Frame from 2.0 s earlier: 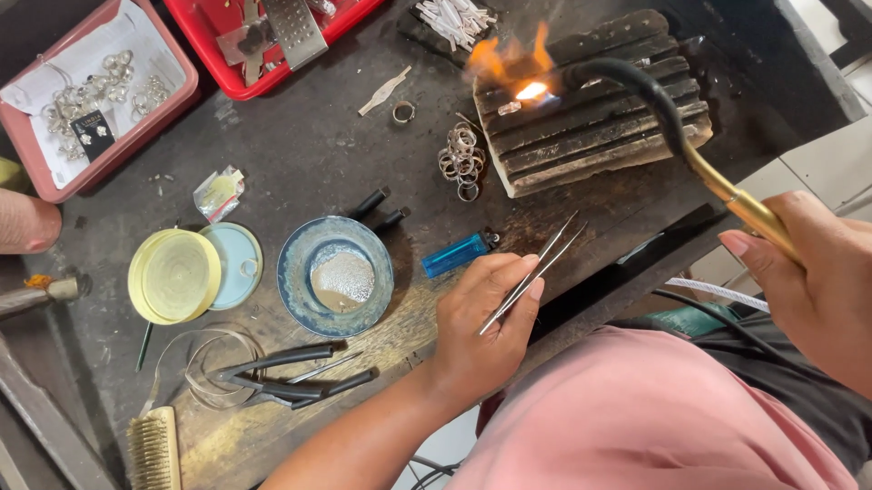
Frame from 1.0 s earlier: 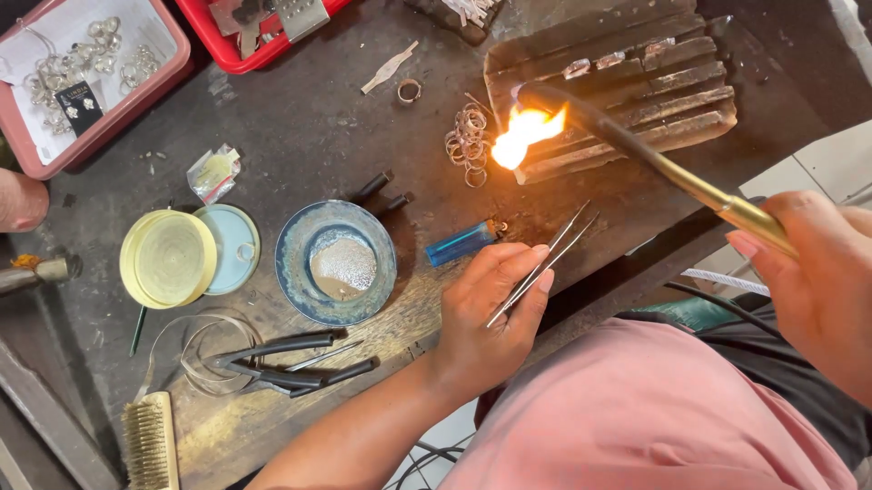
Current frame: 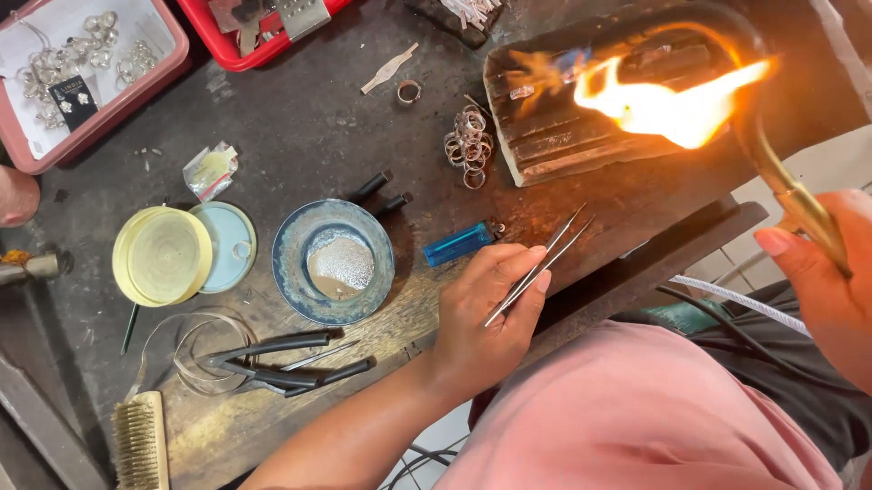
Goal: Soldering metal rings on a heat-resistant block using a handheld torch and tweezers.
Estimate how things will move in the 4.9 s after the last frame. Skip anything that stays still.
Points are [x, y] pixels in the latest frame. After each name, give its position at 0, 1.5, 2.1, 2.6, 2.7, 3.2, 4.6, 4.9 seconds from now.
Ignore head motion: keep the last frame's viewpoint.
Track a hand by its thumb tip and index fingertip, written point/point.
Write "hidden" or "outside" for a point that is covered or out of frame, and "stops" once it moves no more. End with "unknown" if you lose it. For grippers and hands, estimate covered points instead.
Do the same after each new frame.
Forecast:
brass gas torch with curved black neck: [758, 150] [711, 167] [661, 173] [715, 149] [737, 156] [772, 176] [644, 174] [691, 148]
right hand: [762, 236]/[785, 244] [748, 250]/[780, 258] [724, 251]/[751, 251] [740, 230]/[774, 247] [750, 243]/[775, 254] [770, 260]/[786, 258] [720, 243]/[744, 246] [732, 225]/[755, 224]

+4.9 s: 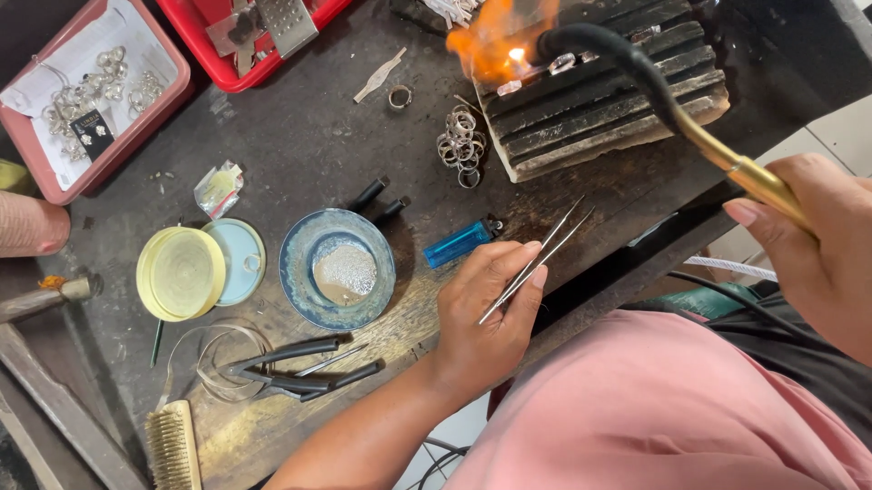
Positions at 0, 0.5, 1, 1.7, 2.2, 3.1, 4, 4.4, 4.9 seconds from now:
brass gas torch with curved black neck: [688, 129] [745, 150] [706, 160] [690, 134] [615, 161] [742, 148] [634, 129] [745, 143] [736, 155]
right hand: [736, 206]/[762, 204] [765, 234]/[792, 233] [756, 240]/[782, 245] [747, 212]/[793, 232] [698, 233]/[760, 241] [770, 230]/[799, 227] [721, 192]/[761, 196] [767, 217]/[795, 212] [755, 231]/[774, 227]

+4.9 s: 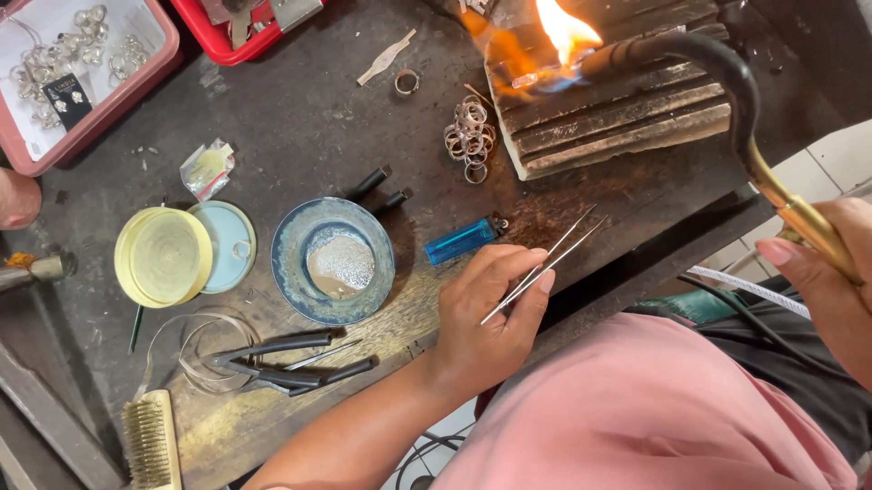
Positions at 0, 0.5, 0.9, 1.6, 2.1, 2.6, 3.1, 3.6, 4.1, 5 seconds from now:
brass gas torch with curved black neck: [752, 163] [759, 160] [744, 150] [667, 164] [732, 145] [798, 126] [752, 130] [722, 114] [711, 132] [864, 86]
metal tweezers: [541, 268] [540, 268] [539, 270] [536, 273] [535, 271] [542, 271] [560, 262] [546, 262] [546, 253] [548, 269]
right hand: [766, 243]/[783, 239] [787, 237]/[802, 217] [789, 227]/[812, 213] [771, 230]/[807, 234] unknown

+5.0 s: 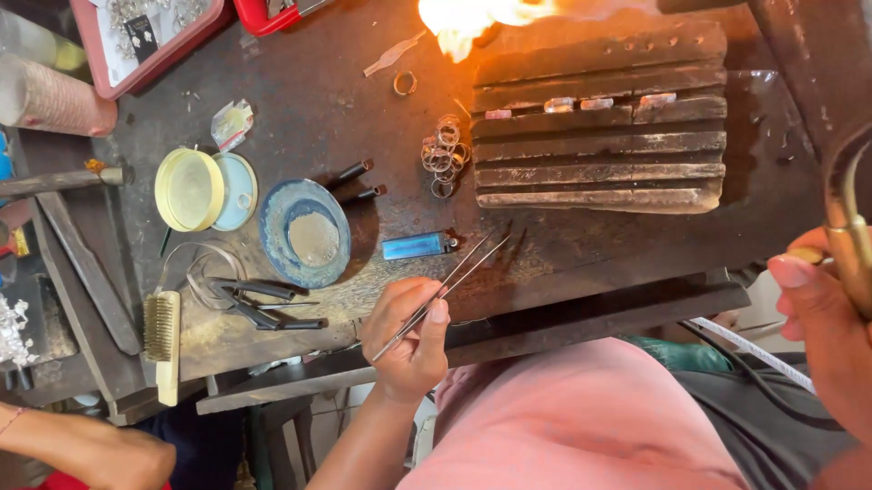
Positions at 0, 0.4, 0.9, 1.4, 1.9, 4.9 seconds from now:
brass gas torch with curved black neck: [841, 204] [705, 220] [769, 243] [726, 236] [668, 195] outside
metal tweezers: [437, 298] [425, 303] [404, 298] [395, 299] [397, 299] [424, 307]
left hand: [435, 304]/[435, 290] [424, 314]/[421, 297] [402, 311]/[401, 294] [394, 310]/[393, 293] [396, 308]/[395, 294] [428, 311]/[424, 298]
right hand: [783, 265]/[785, 263] [705, 288]/[717, 295] [747, 305]/[768, 297] [728, 315]/[754, 290] [681, 275]/[707, 285] outside

